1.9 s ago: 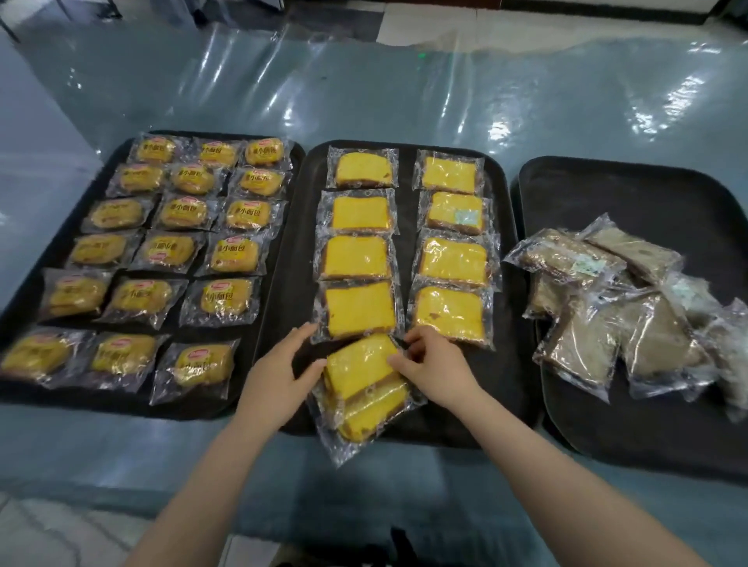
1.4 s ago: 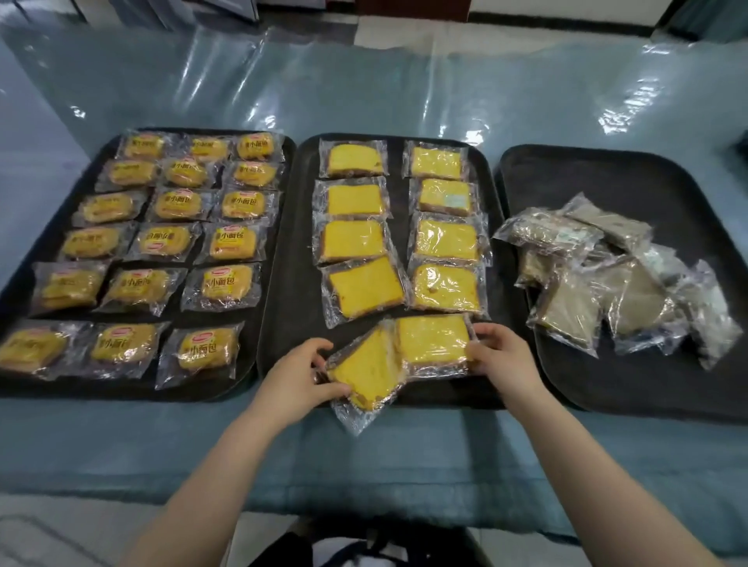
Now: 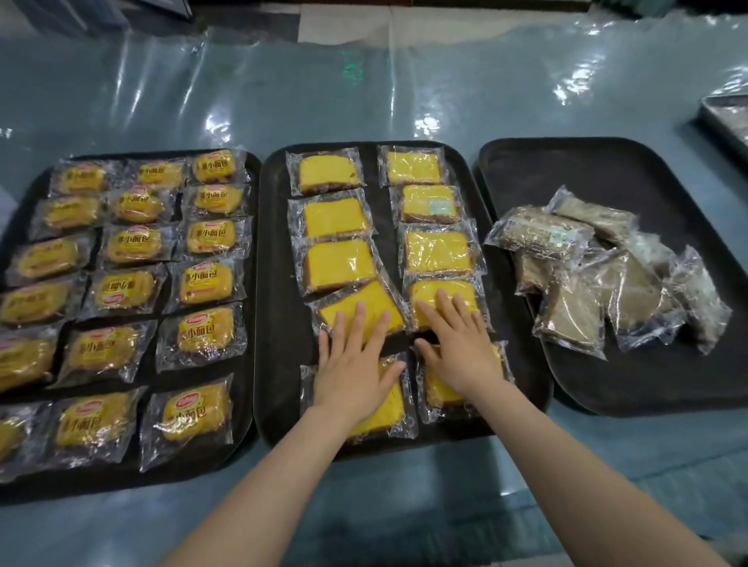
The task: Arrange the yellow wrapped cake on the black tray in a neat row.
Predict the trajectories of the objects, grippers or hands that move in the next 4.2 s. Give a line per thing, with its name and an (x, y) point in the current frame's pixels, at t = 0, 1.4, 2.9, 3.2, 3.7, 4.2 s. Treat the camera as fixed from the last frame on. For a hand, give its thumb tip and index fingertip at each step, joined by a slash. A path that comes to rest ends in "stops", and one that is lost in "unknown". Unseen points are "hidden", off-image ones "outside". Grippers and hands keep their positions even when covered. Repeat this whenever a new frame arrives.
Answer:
yellow wrapped cake: (458, 380) (468, 364) stops
yellow wrapped cake: (360, 313) (353, 323) stops
left hand: (401, 359)/(382, 307) (422, 333)/(398, 283) (399, 279)/(363, 250) (400, 279)/(367, 249) (386, 230)/(354, 204) (390, 229)/(359, 202)
right hand: (417, 336)/(421, 296) (459, 320)/(459, 283) (446, 230)/(417, 206) (443, 236)/(417, 214) (430, 197)/(412, 171) (422, 192)/(413, 172)

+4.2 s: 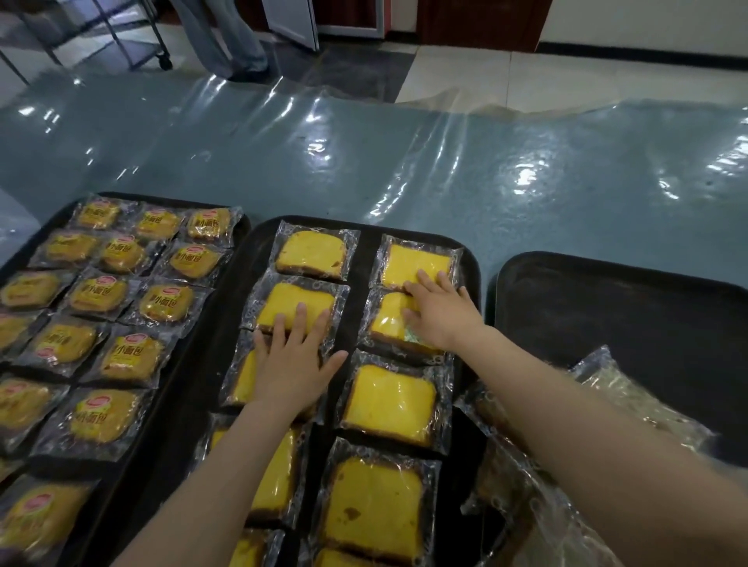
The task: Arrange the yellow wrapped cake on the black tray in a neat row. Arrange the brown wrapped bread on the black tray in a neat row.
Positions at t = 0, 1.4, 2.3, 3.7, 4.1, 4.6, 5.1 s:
brown wrapped bread: hidden (576, 395) (583, 301) stops
brown wrapped bread: (640, 407) (687, 391) (699, 321) (717, 323) stops
brown wrapped bread: (521, 417) (521, 417) (521, 417) (552, 383) (548, 370) (575, 360) (591, 366)
brown wrapped bread: (716, 500) (716, 500) (716, 500) outside outside (724, 391) (733, 393)
brown wrapped bread: hidden hidden hidden (699, 527) (699, 527) (699, 527) (667, 513)
brown wrapped bread: hidden hidden hidden (673, 482) (673, 482) (673, 482) (650, 476)
left hand: (342, 348)/(321, 303) (571, 419)/(582, 374) (592, 325)/(601, 285) (576, 416)/(571, 349) (624, 399)/(614, 340) (650, 426)/(637, 367) (556, 433)/(543, 375)
right hand: (404, 306)/(405, 276) outside/(728, 396) (707, 355)/(709, 334) outside (722, 426)/(732, 375) (694, 422)/(686, 374) (651, 455)/(658, 427)

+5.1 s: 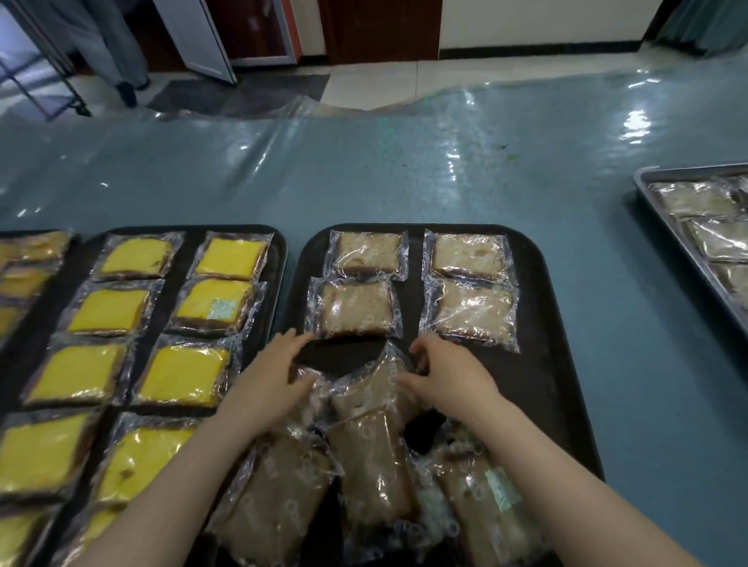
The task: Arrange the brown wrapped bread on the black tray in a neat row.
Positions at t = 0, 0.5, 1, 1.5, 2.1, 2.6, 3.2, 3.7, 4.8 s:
brown wrapped bread: (302, 397) (333, 457) (329, 446) (341, 410) (352, 385) (356, 377) stops
brown wrapped bread: (376, 388) (425, 416) (481, 382) (474, 382) (478, 382) (473, 377) (478, 386) stops
brown wrapped bread: (276, 497) (276, 497) (276, 497) (276, 497) (276, 497) (276, 497) (305, 522) (364, 467) (340, 475)
brown wrapped bread: (374, 470) (374, 470) (374, 470) (374, 470) (374, 470) (374, 470) (434, 538) (520, 466) (490, 484)
brown wrapped bread: (430, 505) (430, 505) (430, 505) (430, 505) (430, 505) (430, 505) (430, 505) (430, 505) (331, 518)
brown wrapped bread: (489, 505) (489, 505) (489, 505) (489, 505) (489, 505) (489, 505) (489, 505) (489, 505) outside
left hand: (320, 371)/(314, 325) (345, 455)/(368, 384) (362, 432)/(340, 373) (377, 422)/(409, 369) (391, 410)/(376, 352) (377, 404)/(355, 342) outside/(295, 496) (373, 515)/(379, 446) outside/(303, 515)
right hand: (396, 373)/(411, 350) (446, 420)/(468, 411) (459, 406)/(467, 357) (454, 399)/(459, 349) (441, 371)/(452, 328) (435, 380)/(444, 330) (444, 504)/(482, 513) (541, 469)/(580, 463) outside

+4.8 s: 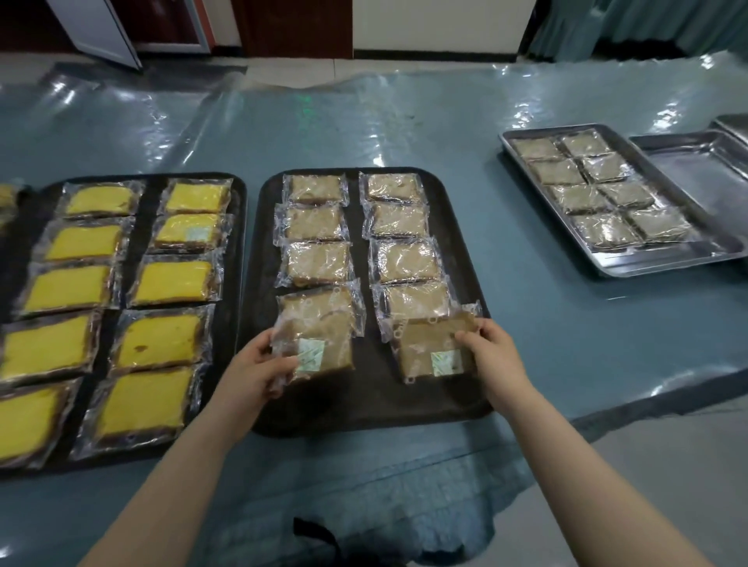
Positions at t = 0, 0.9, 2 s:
brown wrapped bread: (313, 348) (328, 398) (331, 378)
brown wrapped bread: (436, 346) (434, 366) (429, 366)
left hand: (297, 362)/(297, 328) (302, 384)/(311, 370) (319, 389)/(310, 338)
right hand: (454, 335)/(456, 332) (368, 370)/(374, 369) (322, 395)/(334, 341)

